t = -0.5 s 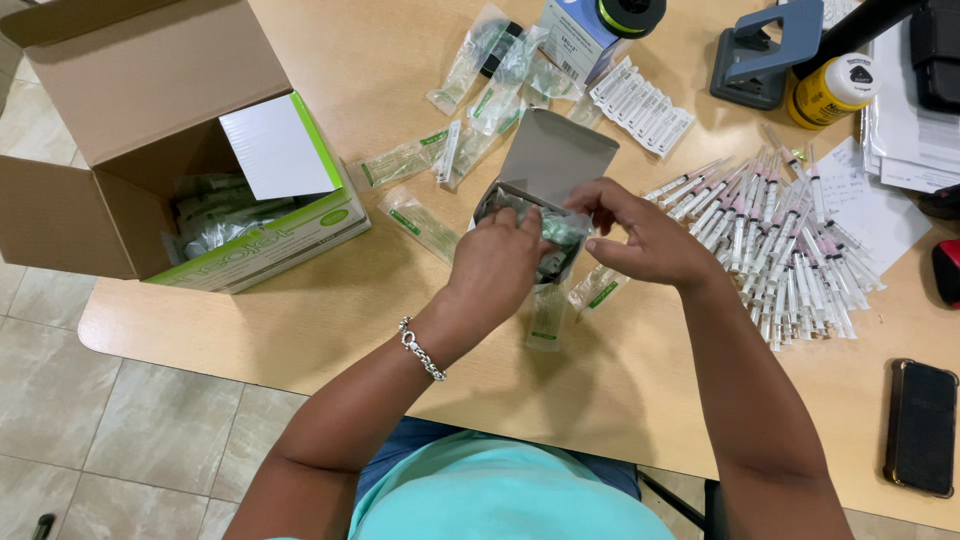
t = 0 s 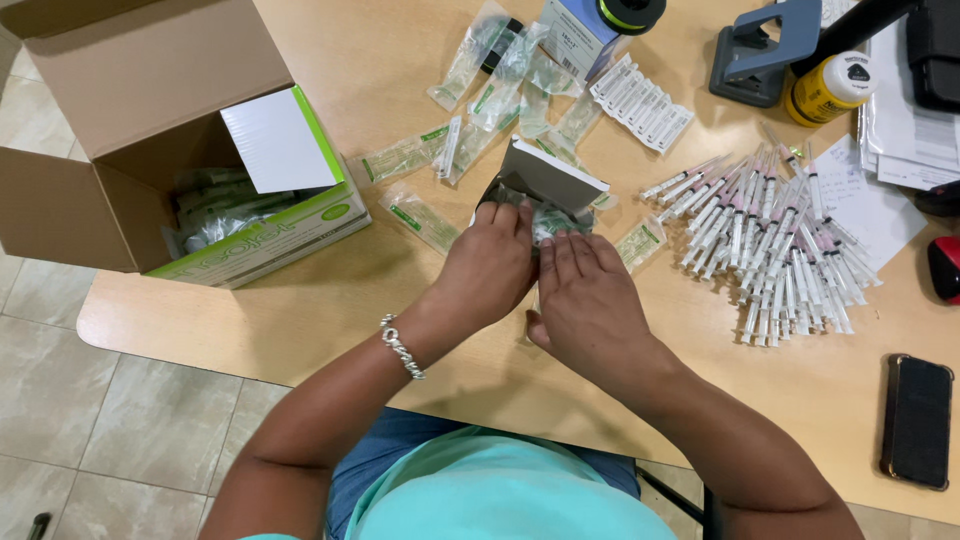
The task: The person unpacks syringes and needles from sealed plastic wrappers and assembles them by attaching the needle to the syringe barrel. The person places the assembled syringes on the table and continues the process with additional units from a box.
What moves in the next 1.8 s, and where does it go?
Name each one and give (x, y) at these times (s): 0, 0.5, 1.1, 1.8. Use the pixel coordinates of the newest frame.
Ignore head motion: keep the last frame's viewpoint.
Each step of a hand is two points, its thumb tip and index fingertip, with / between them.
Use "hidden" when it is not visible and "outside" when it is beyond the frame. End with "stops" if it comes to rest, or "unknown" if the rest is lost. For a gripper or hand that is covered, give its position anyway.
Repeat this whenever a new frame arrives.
small open cardboard box: (537, 214) (536, 207) (532, 211) (441, 296)
bunch of crumpled plastic wrappers: (543, 222) (533, 217) (527, 221) (466, 312)
left hand: (537, 259)/(527, 209) (503, 271)/(510, 248) (507, 264)/(507, 254) (422, 358)/(454, 305)
right hand: (528, 317)/(550, 248) (535, 296)/(545, 258) (532, 276)/(540, 270) (546, 115)/(495, 64)

